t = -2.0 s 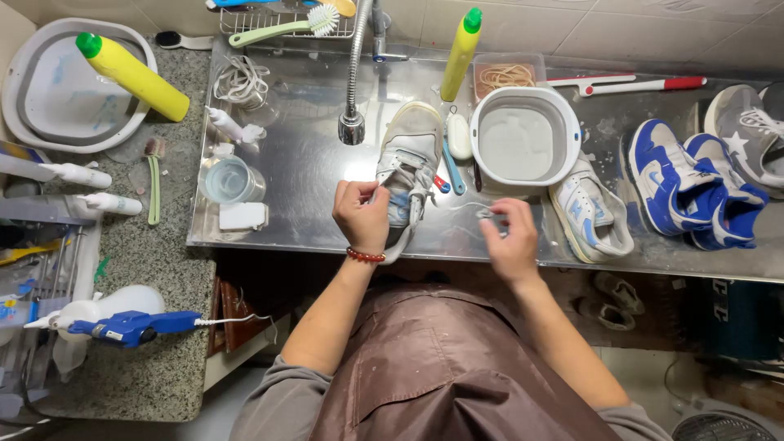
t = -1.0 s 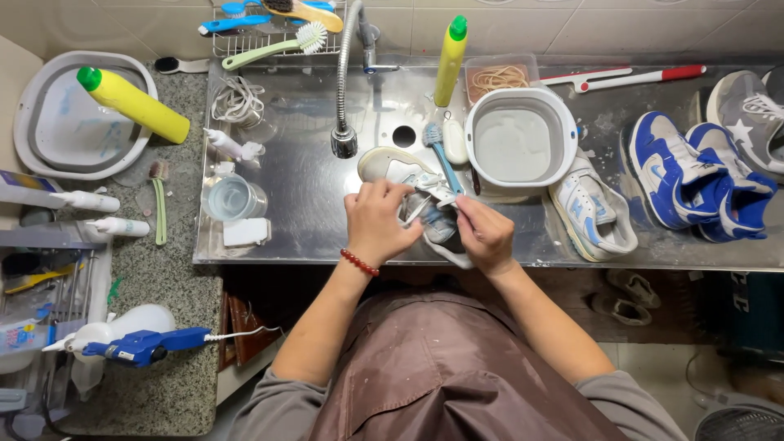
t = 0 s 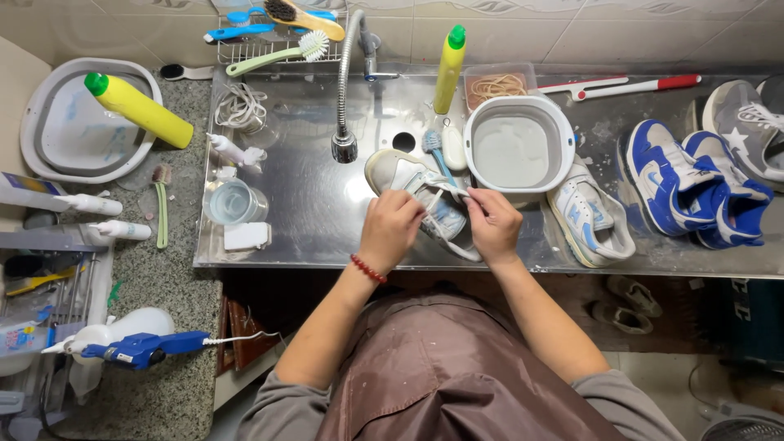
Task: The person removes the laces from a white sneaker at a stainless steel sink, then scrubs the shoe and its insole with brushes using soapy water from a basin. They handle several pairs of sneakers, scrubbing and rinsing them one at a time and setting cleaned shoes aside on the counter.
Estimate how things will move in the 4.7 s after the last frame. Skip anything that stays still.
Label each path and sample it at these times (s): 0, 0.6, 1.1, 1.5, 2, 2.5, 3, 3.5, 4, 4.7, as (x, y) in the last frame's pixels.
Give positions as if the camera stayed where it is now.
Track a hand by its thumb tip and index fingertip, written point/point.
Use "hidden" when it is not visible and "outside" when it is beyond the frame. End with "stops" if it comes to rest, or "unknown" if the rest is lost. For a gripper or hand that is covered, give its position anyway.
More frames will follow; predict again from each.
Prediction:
white and grey sneaker with light blue logo: (424, 200) (460, 173) (413, 189) (417, 212) (416, 216) (411, 215) (406, 211) (402, 205) (404, 200) (420, 200)
white shoelace: (432, 196) (383, 230) (412, 177) (416, 194) (412, 198) (408, 198) (407, 198) (404, 192) (423, 206) (428, 199)
left hand: (422, 214)/(419, 212) (319, 267)/(318, 262) (396, 207)/(393, 196) (396, 223)/(394, 214) (399, 224)/(396, 219) (390, 222)/(384, 218) (382, 216)/(378, 211) (381, 213)/(378, 208) (375, 207)/(373, 200) (393, 208)/(390, 202)
right hand: (468, 198)/(471, 188) (494, 189)/(499, 184) (428, 230)/(434, 218) (432, 197)/(436, 196) (420, 211)/(423, 203) (421, 218)/(426, 216) (426, 217)/(428, 214) (420, 214)/(428, 211) (453, 226)/(456, 226) (440, 214)/(449, 215)

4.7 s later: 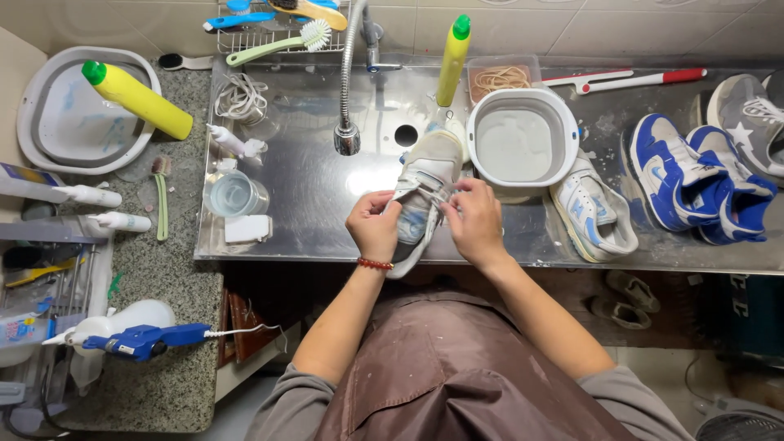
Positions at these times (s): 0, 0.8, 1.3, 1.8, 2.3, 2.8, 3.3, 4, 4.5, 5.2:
white and grey sneaker with light blue logo: (424, 194) (419, 192) (429, 198) (431, 192) (407, 194) (417, 194) (428, 200) (433, 199) (427, 208) (423, 206)
white shoelace: (431, 192) (425, 186) (455, 211) (426, 187) (413, 185) (425, 179) (424, 187) (434, 182) (418, 195) (416, 194)
left hand: (396, 201)/(392, 195) (389, 202)/(386, 200) (400, 201)/(397, 196) (404, 203)/(405, 185) (391, 192)/(388, 183) (416, 206)/(417, 185) (426, 212)/(413, 208) (433, 195)/(424, 192) (411, 201)/(403, 202) (420, 210)/(408, 207)
right hand: (443, 208)/(453, 209) (436, 201)/(442, 199) (483, 221)/(487, 225) (427, 205)/(432, 192) (429, 225)/(432, 222) (451, 208)/(453, 193) (462, 204)/(464, 193) (467, 206)/(469, 194) (463, 215)/(461, 201) (461, 209)/(459, 198)

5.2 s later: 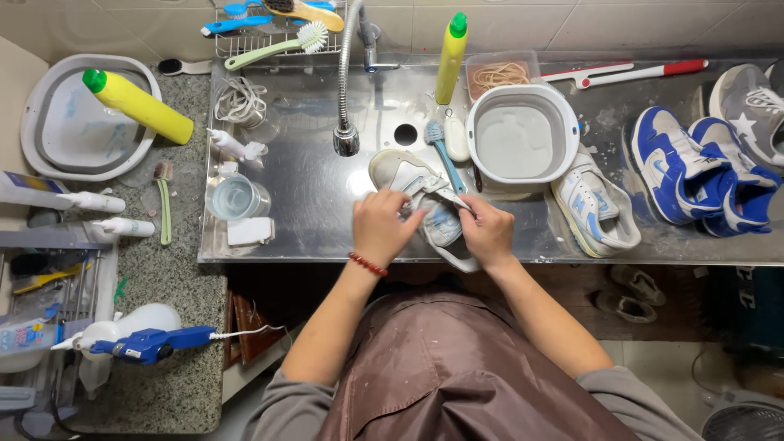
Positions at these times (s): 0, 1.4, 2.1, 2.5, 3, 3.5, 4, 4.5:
white and grey sneaker with light blue logo: (424, 205) (443, 181) (414, 191) (411, 207) (352, 224) (362, 222) (392, 222) (397, 205)
white shoelace: (416, 192) (424, 223) (415, 180) (424, 194) (535, 146) (470, 173) (403, 199) (407, 203)
left hand: (420, 208)/(408, 205) (423, 254)/(417, 248) (381, 217)/(381, 197) (375, 217)/(372, 198) (315, 227)/(320, 219) (323, 222)/(328, 213) (364, 222)/(378, 207) (352, 213)/(360, 198)
right hand: (462, 206)/(460, 196) (476, 187)/(479, 179) (423, 203)/(436, 182) (438, 180)/(435, 185) (690, 67)/(704, 95) unknown

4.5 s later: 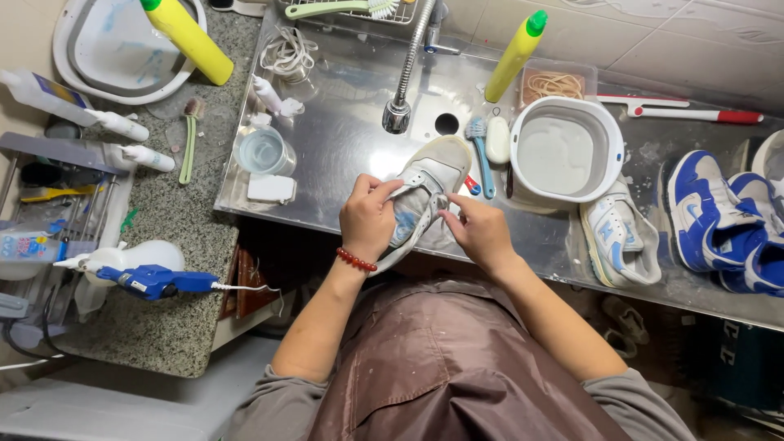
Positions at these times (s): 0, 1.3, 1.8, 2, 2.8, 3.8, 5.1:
white and grey sneaker with light blue logo: (420, 196) (410, 180) stops
white shoelace: (439, 198) (529, 225) (445, 231) (415, 238) outside (246, 11) (246, 11)
left hand: (387, 198)/(399, 184) (397, 184)/(391, 171) (437, 241)/(442, 234) (399, 238)/(403, 238) outside outside outside
right hand: (444, 213)/(450, 198) (558, 223)/(554, 220) (478, 209)/(466, 217) (453, 223)/(448, 222) (398, 216)/(392, 211) (404, 242)/(399, 238) (389, 229)/(385, 227)

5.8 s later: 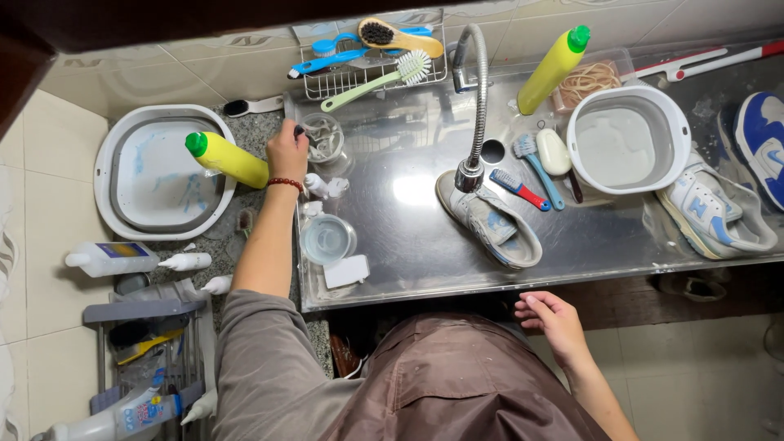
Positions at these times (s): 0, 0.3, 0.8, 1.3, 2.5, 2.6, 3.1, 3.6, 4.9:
left hand: (300, 128)/(298, 125) (293, 118)/(289, 118) (288, 124)/(284, 122) (296, 126)/(293, 123) (293, 136)/(285, 138) (297, 138)/(289, 140) (291, 127)/(284, 128) (286, 120)/(277, 124) (293, 129)/(284, 130)

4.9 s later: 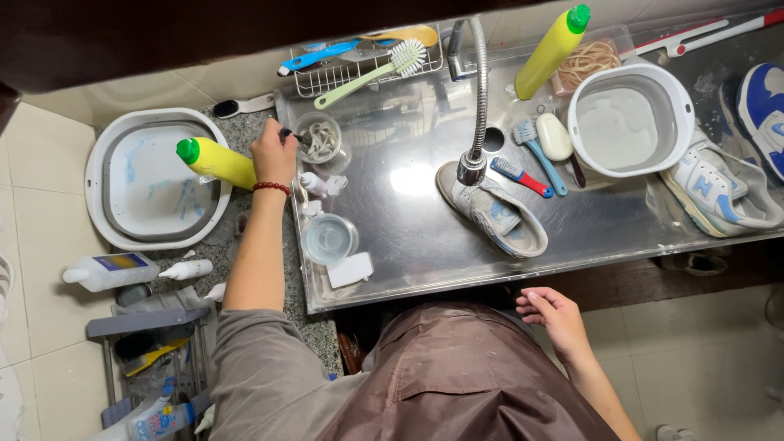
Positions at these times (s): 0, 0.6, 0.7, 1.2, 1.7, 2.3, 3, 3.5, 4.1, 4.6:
left hand: (292, 133)/(283, 134) (294, 127)/(285, 130) (294, 130)/(285, 130) (292, 136)/(283, 137) (290, 138)/(282, 139) (295, 130)/(285, 130) (300, 133)/(291, 130) (305, 137)/(298, 135) (298, 138)/(290, 137) (290, 130)/(282, 132)

